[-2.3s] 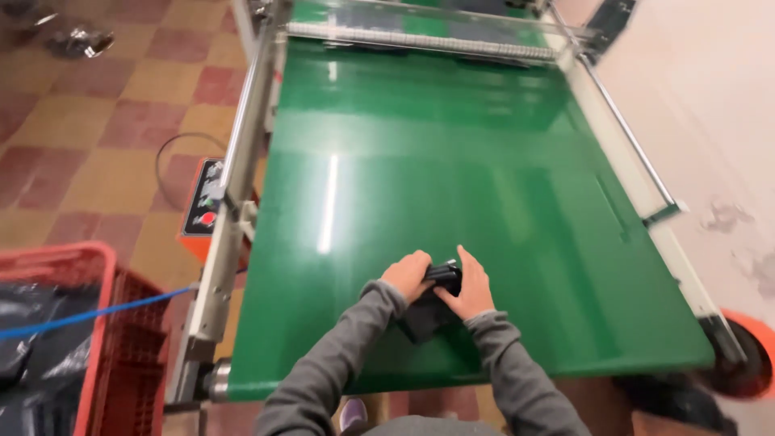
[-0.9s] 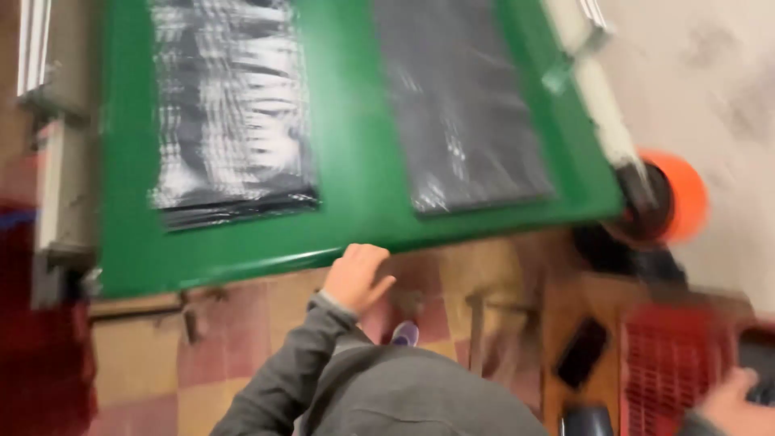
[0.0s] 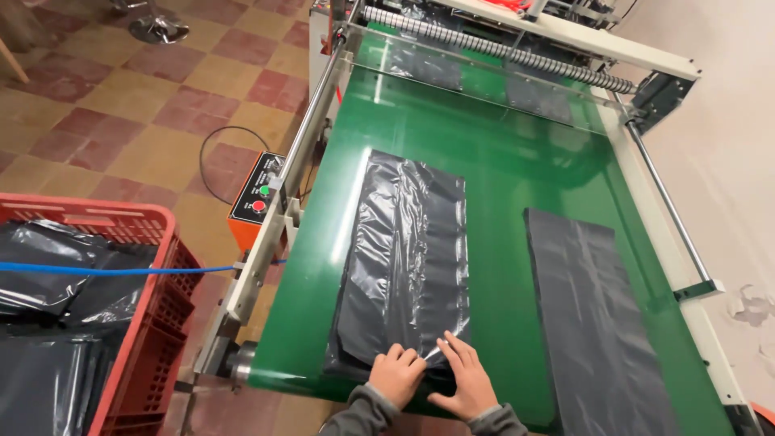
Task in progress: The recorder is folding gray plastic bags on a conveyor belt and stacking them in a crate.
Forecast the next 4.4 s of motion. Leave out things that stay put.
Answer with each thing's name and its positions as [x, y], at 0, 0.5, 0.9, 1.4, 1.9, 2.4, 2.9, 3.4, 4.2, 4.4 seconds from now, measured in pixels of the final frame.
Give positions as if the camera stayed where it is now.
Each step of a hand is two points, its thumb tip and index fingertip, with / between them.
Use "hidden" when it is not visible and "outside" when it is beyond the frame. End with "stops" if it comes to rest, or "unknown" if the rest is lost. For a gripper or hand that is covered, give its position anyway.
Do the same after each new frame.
glossy gray plastic bag: [406, 260] [410, 253] [426, 230] [416, 241] [415, 265] [415, 251] [419, 259] [429, 264] [411, 275] [420, 299]
left hand: [423, 378]/[423, 367] [378, 378]/[381, 365] [374, 295]/[374, 285] [375, 201]/[373, 194] [294, 220]/[269, 206] [299, 217]/[274, 202] [346, 221]/[385, 240] [399, 255]/[389, 230] [362, 308]/[363, 293] [381, 341]/[379, 338]
right hand: [433, 394]/[444, 338] [460, 371]/[446, 358] [493, 319]/[492, 307] [454, 223]/[459, 209] [458, 227]/[455, 219] [453, 223]/[456, 214] [464, 258]/[460, 250] [460, 298]/[455, 289] [406, 310]/[421, 273] [392, 358]/[392, 326]

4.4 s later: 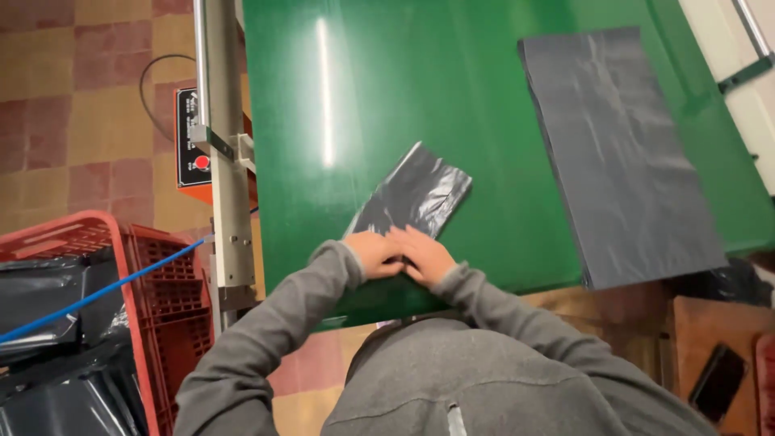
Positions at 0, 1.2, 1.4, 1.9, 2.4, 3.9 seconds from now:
glossy gray plastic bag: [412, 200] [444, 202] stops
gray plastic bag: [620, 157] [619, 151] [631, 159] [569, 160] [588, 145] [625, 194]
left hand: [387, 252]/[385, 248] [614, 277]/[625, 268] [631, 241]/[625, 237] [523, 98]/[513, 95] [587, 113]/[571, 112] [629, 186]/[609, 169]
right hand: [402, 265]/[392, 235] [711, 274]/[707, 253] [739, 239]/[734, 228] [622, 86]/[624, 78] [617, 96]/[620, 84] [626, 224]/[626, 223]

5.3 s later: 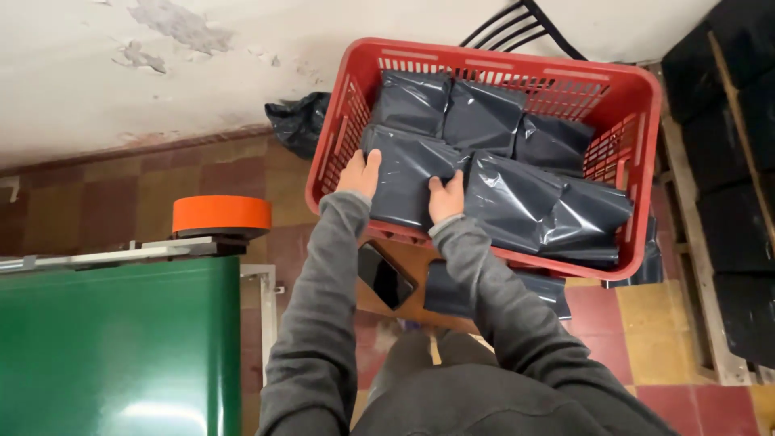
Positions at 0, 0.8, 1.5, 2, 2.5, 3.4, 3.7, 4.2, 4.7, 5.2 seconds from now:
gray plastic bag: [406, 176] [404, 152] [414, 73] [423, 87] [418, 104] stops
stack of folded gray bags: [511, 200] [511, 200] [511, 200] [511, 200] [511, 200] [488, 195] [484, 195] [485, 198] [513, 185] [581, 127]
left hand: [376, 151]/[365, 151] [379, 157]/[371, 143] [430, 105]/[433, 75] [437, 133]/[430, 94] unknown
right hand: [435, 175]/[454, 165] [435, 182]/[473, 150] [440, 105]/[443, 93] [462, 185]/[457, 146] [493, 208]/[508, 154] [495, 188]/[494, 150] [499, 206]/[493, 169] [505, 218]/[498, 186] [545, 210]/[565, 135] [596, 131]/[607, 121]

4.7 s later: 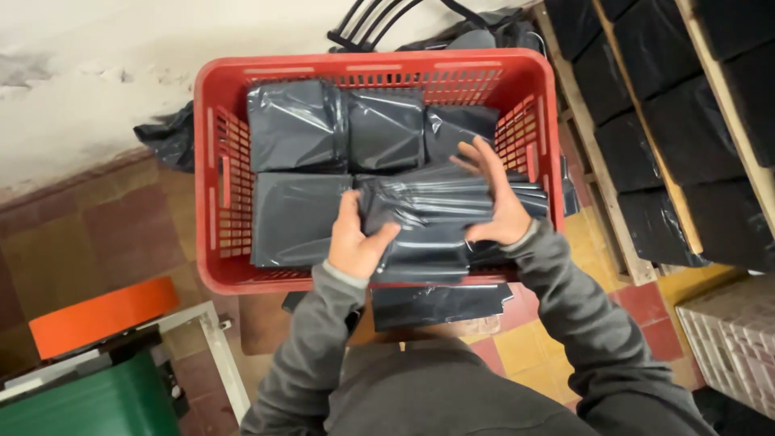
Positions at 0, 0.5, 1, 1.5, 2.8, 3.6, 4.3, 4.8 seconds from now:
partly folded gray plastic bag: [436, 304] [436, 304] [436, 304] [436, 304] [407, 349] outside outside outside
stack of folded gray bags: [426, 222] [485, 107] [487, 123] hidden hidden hidden hidden hidden
left hand: [399, 219]/[379, 192] [456, 104]/[432, 83] [469, 148]/[489, 104] [490, 179]/[482, 164] [373, 398]/[370, 395] outside outside outside
right hand: [466, 235]/[469, 143] [499, 108]/[508, 91] unknown

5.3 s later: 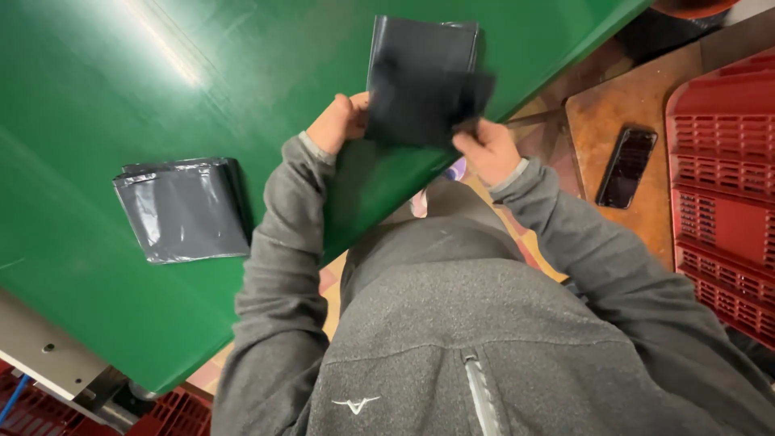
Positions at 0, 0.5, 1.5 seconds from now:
left hand: [370, 111]/[390, 109] [386, 80]/[369, 83] [379, 117]/[357, 108]
right hand: [458, 146]/[442, 132] [451, 119]/[477, 86] [443, 130]/[466, 68]

